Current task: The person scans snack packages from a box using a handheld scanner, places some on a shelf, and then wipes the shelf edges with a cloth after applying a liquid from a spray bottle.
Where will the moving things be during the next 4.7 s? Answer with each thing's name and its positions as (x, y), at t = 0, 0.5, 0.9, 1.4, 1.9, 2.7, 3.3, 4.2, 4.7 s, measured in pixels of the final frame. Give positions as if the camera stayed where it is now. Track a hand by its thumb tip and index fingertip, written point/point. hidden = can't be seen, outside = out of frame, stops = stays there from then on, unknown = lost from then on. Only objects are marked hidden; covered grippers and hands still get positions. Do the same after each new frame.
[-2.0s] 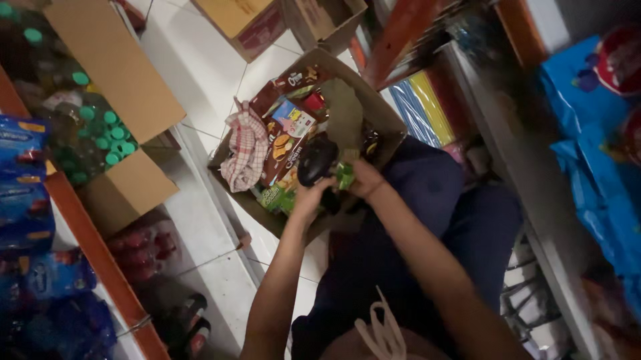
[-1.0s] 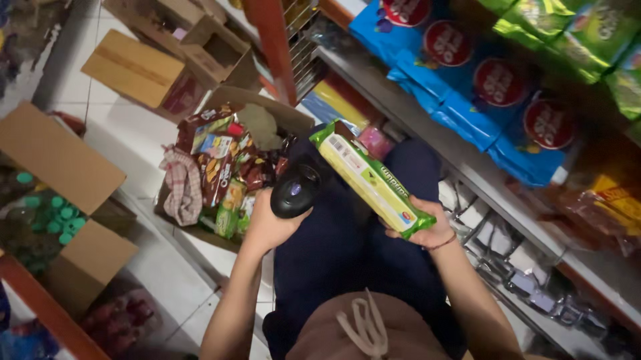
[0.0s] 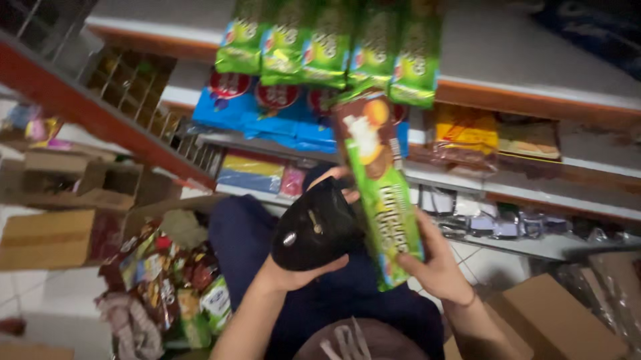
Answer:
black handheld barcode scanner: (316, 228) (357, 194) (382, 166) (374, 170) (245, 256) (163, 326) (183, 315) (171, 326) (148, 321)
green Sari Gandum biscuit pack with brown end: (376, 185) (513, 106) (529, 48) (503, 45) hidden hidden hidden hidden hidden
green Sari Gandum biscuit pack with tan end: (192, 318) hidden hidden hidden hidden hidden hidden (170, 282) (129, 315)
green snack bag with white label: (215, 302) (215, 302) (215, 302) (215, 302) (215, 302) (215, 302) (169, 316) (173, 309) (178, 307)
left hand: (348, 259)/(336, 192) (389, 215)/(373, 178) (400, 184)/(394, 129) (400, 191)/(390, 151) (270, 268)/(263, 260) (182, 327)/(183, 325) (206, 315)/(198, 312) (192, 324)/(184, 321) (162, 328)/(170, 292)
right hand: (398, 258)/(406, 207) (469, 179)/(476, 152) (444, 152)/(464, 118) (437, 147)/(462, 115) (343, 209)/(348, 185) (223, 286)/(214, 266) (200, 283)/(201, 269) (195, 270)/(194, 255) (197, 297)/(171, 301)

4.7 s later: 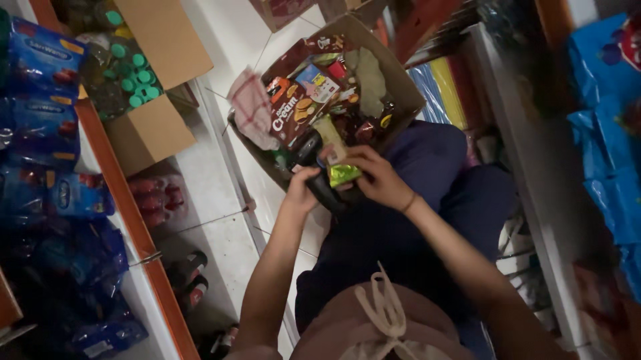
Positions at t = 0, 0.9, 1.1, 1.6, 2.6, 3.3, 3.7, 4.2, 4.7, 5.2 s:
black handheld barcode scanner: (306, 153) (453, 235) (463, 236) (486, 185) (468, 329) outside outside outside (627, 267) (357, 113)
green Sari Gandum biscuit pack with tan end: (335, 152) (486, 154) (499, 170) (504, 210) (619, 346) outside outside outside hidden hidden
left hand: (315, 171)/(333, 146) (448, 252)/(456, 230) (457, 256)/(458, 238) (481, 229)/(509, 183) (480, 333)/(514, 321) outside outside outside (589, 281)/outside (370, 134)/(371, 132)
right hand: (360, 177)/(344, 162) (510, 222)/(512, 203) (513, 236)/(521, 218) (513, 284)/(512, 279) outside outside outside outside outside (537, 172)/(552, 156)

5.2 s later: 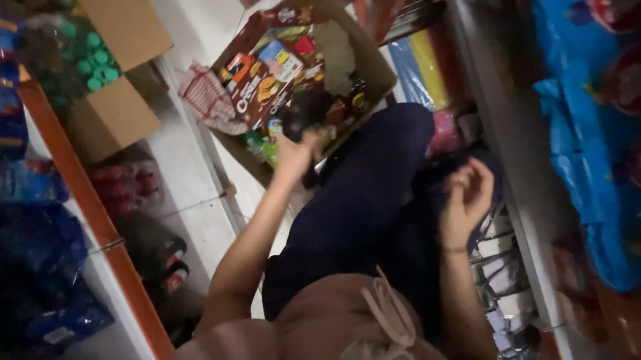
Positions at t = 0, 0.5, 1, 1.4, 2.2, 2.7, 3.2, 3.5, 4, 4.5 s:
black handheld barcode scanner: (303, 112) (256, 115) (241, 147) (258, 170) (273, 166) (279, 159) (285, 143) (310, 151) (421, 212) (459, 230)
green Sari Gandum biscuit pack with brown end: hidden hidden hidden (300, 83) (289, 80) (294, 83) (343, 126) (375, 153) (482, 171) (503, 197)
brown Cream biscuit package: (265, 78) (265, 78) (268, 108) (265, 131) (279, 166) stops
olive green cloth: (335, 55) (335, 55) (337, 63) (342, 48) (360, 106) stops
left hand: (315, 133)/(317, 131) (272, 126)/(271, 121) (263, 148)/(256, 142) (278, 173)/(263, 166) (289, 178)/(279, 170) (294, 169)/(284, 157) (301, 161)/(281, 137) (328, 174)/(322, 146) (431, 228)/(439, 202) (464, 264)/(470, 243)
right hand: (458, 174)/(470, 160) (319, 114)/(320, 90) (336, 120)/(335, 100) (350, 91)/(355, 72) (335, 94)/(326, 61) (326, 102)/(320, 84) (393, 123)/(386, 123) (431, 164)/(410, 159) (516, 219)/(513, 197) (511, 252)/(522, 228)

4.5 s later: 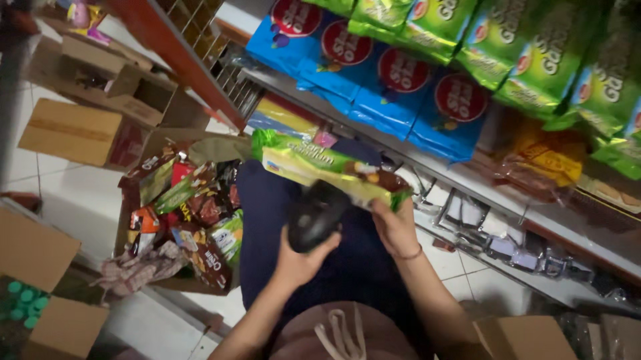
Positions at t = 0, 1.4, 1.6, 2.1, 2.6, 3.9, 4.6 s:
black handheld barcode scanner: (317, 216) (433, 301) (452, 326) (373, 208) (299, 102) (261, 131) (197, 214)
green Sari Gandum biscuit pack with brown end: (330, 168) (550, 245) (575, 252) (623, 173) outside (616, 140) hidden
left hand: (339, 238)/(333, 219) (447, 345)/(468, 277) (453, 352)/(485, 301) (402, 211)/(367, 144) (331, 126)/(319, 87) (302, 143)/(275, 106) (215, 222)/(205, 219)
right hand: (376, 201)/(379, 175) (547, 261)/(562, 235) (500, 273)/(522, 248) (597, 237)/(620, 185) (638, 236)/outside (602, 178)/(613, 161) (363, 191)/(365, 183)

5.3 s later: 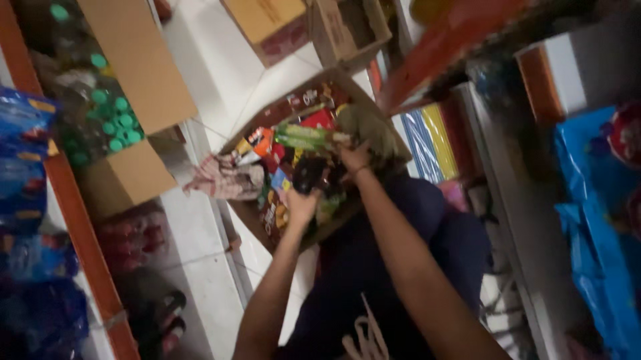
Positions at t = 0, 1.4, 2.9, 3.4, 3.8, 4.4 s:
black handheld barcode scanner: (309, 174) (328, 189) (485, 272) (473, 200) (425, 204) (429, 269)
green Sari Gandum biscuit pack with brown end: (311, 138) (399, 230) (599, 233) (607, 233) (561, 234) outside
left hand: (320, 190)/(316, 180) (344, 206)/(353, 182) (480, 298)/(481, 277) (472, 242)/(481, 210) (456, 233)/(451, 189) (444, 309)/(463, 264)
right hand: (339, 140)/(366, 133) (393, 272)/(392, 266) (530, 276)/(548, 252) (503, 292)/(519, 293) (526, 281)/(585, 269) (633, 257)/outside

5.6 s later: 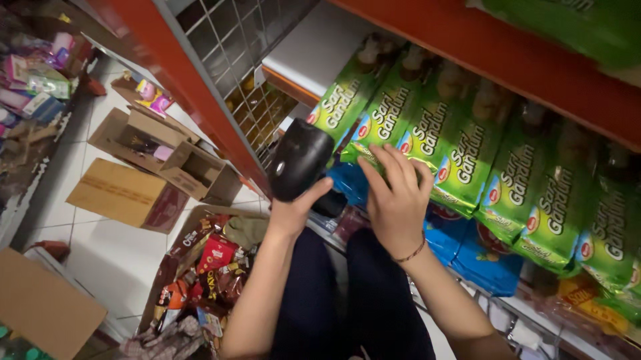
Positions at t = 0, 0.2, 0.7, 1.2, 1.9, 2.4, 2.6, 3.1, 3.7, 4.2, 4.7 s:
black handheld barcode scanner: (299, 160) (313, 149) (292, 166) (190, 299) (199, 304) (169, 314) (168, 325) (190, 309) (245, 254) (236, 250) (236, 250)
green Sari Gandum biscuit pack with brown end: (348, 92) (351, 90) (338, 114) hidden hidden hidden hidden hidden hidden hidden hidden
open cardboard box of snacks: (205, 280) (205, 280) (205, 280) (205, 280) (205, 280) (205, 280) (205, 280) (205, 280) (205, 280) (98, 305) (70, 327)
dark brown snack packet: (216, 245) (216, 245) (216, 245) (216, 245) (216, 245) (216, 259) (227, 265) (233, 252) (265, 230) (258, 247) (258, 247)
left hand: (332, 185)/(314, 146) (340, 177)/(327, 144) (321, 189)/(312, 164) (223, 294)/(216, 294) (231, 302)/(204, 286) (206, 307)/(199, 305) (205, 312)/(195, 308) (219, 298)/(222, 301) (279, 260)/(247, 257) (204, 322)/(187, 332) (223, 289)/(218, 295)
right hand: (375, 182)/(362, 157) (377, 185)/(360, 161) (369, 190)/(358, 174) (282, 247)/(276, 236) (262, 269)/(265, 261) (257, 268)/(256, 253) (261, 270)/(262, 251) (267, 236)/(271, 232) (308, 216)/(310, 212) (294, 203)/(294, 197) (328, 191)/(329, 186)

